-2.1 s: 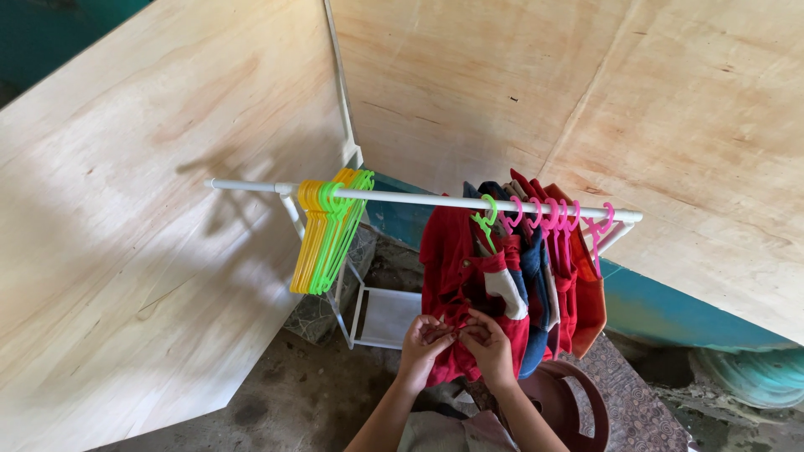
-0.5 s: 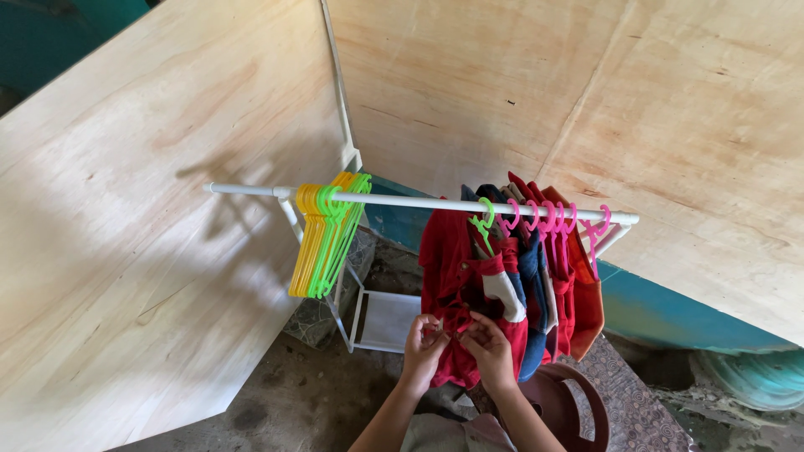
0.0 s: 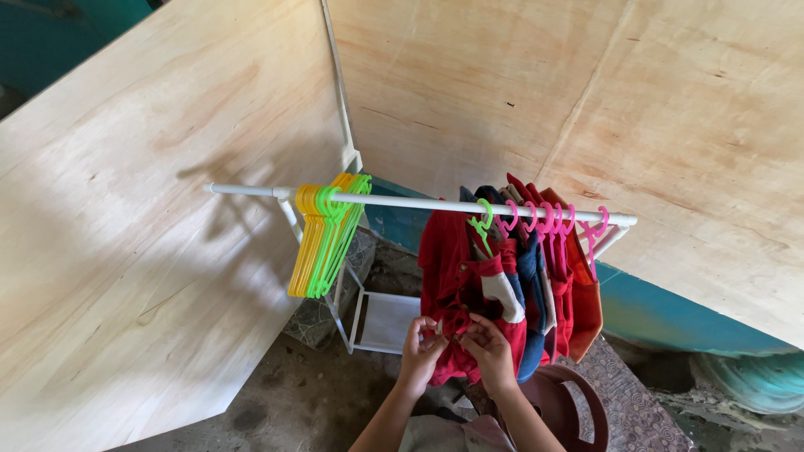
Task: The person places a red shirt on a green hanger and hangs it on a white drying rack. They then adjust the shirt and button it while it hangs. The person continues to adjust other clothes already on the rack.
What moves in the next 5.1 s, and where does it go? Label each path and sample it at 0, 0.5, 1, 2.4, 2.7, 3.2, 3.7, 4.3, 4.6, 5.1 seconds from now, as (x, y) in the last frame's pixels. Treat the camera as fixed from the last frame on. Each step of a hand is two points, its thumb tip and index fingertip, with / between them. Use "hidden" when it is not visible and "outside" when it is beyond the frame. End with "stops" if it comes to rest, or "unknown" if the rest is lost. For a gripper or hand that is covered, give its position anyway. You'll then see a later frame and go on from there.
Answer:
red and white shirt on green hanger: (469, 296) (466, 296) (466, 295) (471, 296) (472, 294) (476, 291) (485, 300) stops
left hand: (446, 340)/(436, 324) (443, 339)/(434, 325) (435, 337)/(429, 324) (439, 309)/(433, 297) (446, 281)/(440, 270) (464, 266)/(464, 250) (461, 256)/(464, 254) (466, 247)/(468, 244) (466, 247)/(468, 247) (470, 234)/(472, 232)
right hand: (464, 340)/(470, 315) (460, 342)/(466, 318) (467, 342)/(469, 320) (487, 331)/(490, 312) (504, 321)/(511, 304) (502, 322)/(516, 309) (521, 328)/(534, 316) (537, 323)/(547, 312) stops

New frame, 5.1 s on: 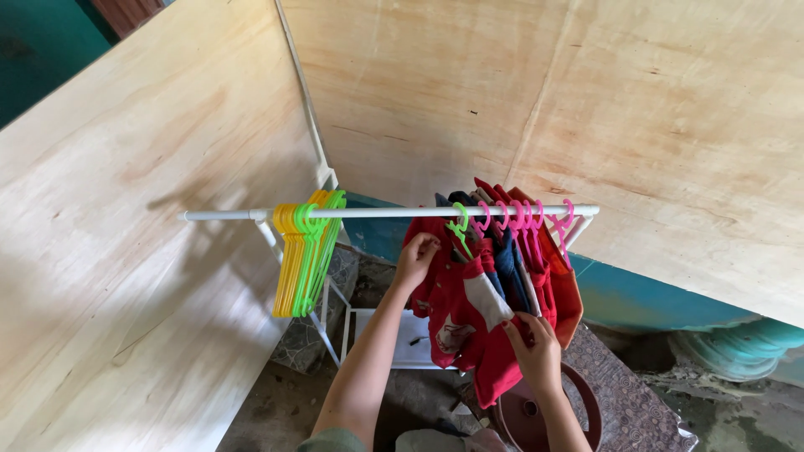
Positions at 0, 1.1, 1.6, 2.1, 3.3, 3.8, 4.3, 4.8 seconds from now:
red and white shirt on green hanger: (460, 305) (472, 301) (469, 301) (467, 305) (388, 303) (357, 297) (370, 287) (370, 287)
blue shirt with red collar on pink hanger: (491, 271) (491, 271) (491, 271) (491, 271) (491, 271) (491, 271) (491, 271) (455, 278)
left hand: (438, 246)/(440, 243) (422, 218)/(422, 216) (445, 244)/(438, 229) (476, 269)/(460, 251) (383, 274)/(378, 258) (359, 275)/(351, 259) (402, 275)/(394, 257) (443, 260)/(441, 253)
right hand: (505, 328)/(518, 316) (525, 321)/(524, 319) (509, 324)/(513, 309) (526, 318)/(529, 308) (498, 313)/(502, 302) (494, 311)/(500, 303) (476, 301)/(483, 284) (474, 285)/(480, 266)

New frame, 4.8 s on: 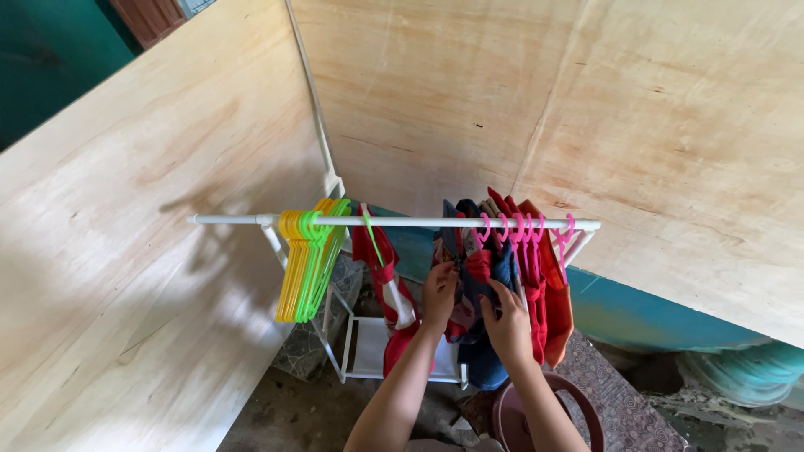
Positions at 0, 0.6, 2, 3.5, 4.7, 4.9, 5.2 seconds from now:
left hand: (454, 270)/(452, 263) (458, 265)/(460, 264) (454, 275)/(456, 265) (457, 276)/(455, 277) (450, 289)/(447, 292) (450, 293)/(448, 289) (455, 293)/(457, 285)
right hand: (485, 296)/(491, 277) (491, 300)/(491, 278) (496, 299)/(495, 277) (502, 295)/(504, 278) (505, 295)/(504, 278) (500, 295)/(500, 279) (495, 306)/(499, 287)

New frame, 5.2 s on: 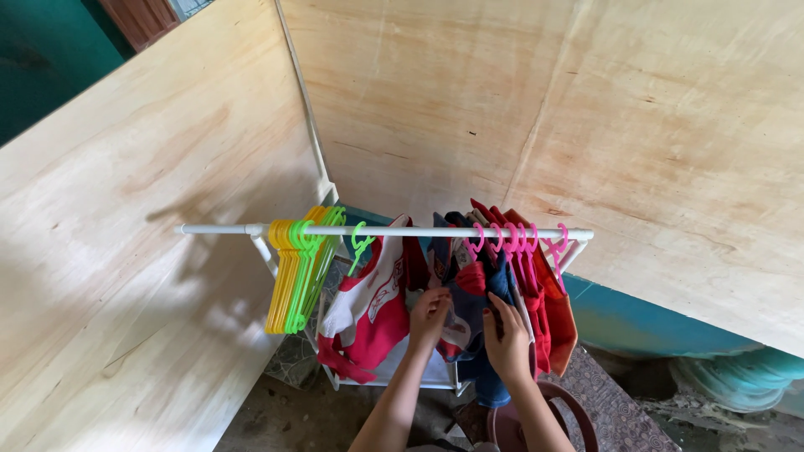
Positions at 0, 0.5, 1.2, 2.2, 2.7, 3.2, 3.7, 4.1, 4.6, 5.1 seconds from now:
blue shirt with red collar on pink hanger: (462, 299) (465, 294) (438, 299) (379, 306) (394, 301) stops
navy and red shirt with blue collar on pink hanger: (496, 291) (496, 291) (493, 315) (478, 309) (487, 307) (488, 302) (493, 307) (498, 307) (490, 308) (483, 313)
left hand: (448, 300)/(450, 292) (484, 298)/(469, 277) (436, 299)/(427, 281) (366, 304)/(357, 294) (441, 307)/(432, 295) (463, 297)/(464, 283) (470, 299)/(473, 285) (476, 300)/(476, 292) (462, 306)/(462, 301) (454, 311)/(454, 307)
right hand: (487, 315)/(491, 295) (525, 318)/(529, 300) (521, 319)/(528, 301) (520, 325)/(524, 305) (524, 334)/(532, 318) (495, 348)/(500, 328) (506, 350)/(512, 331) (516, 351)/(523, 333) (506, 347)/(509, 332) (477, 337)/(478, 325)

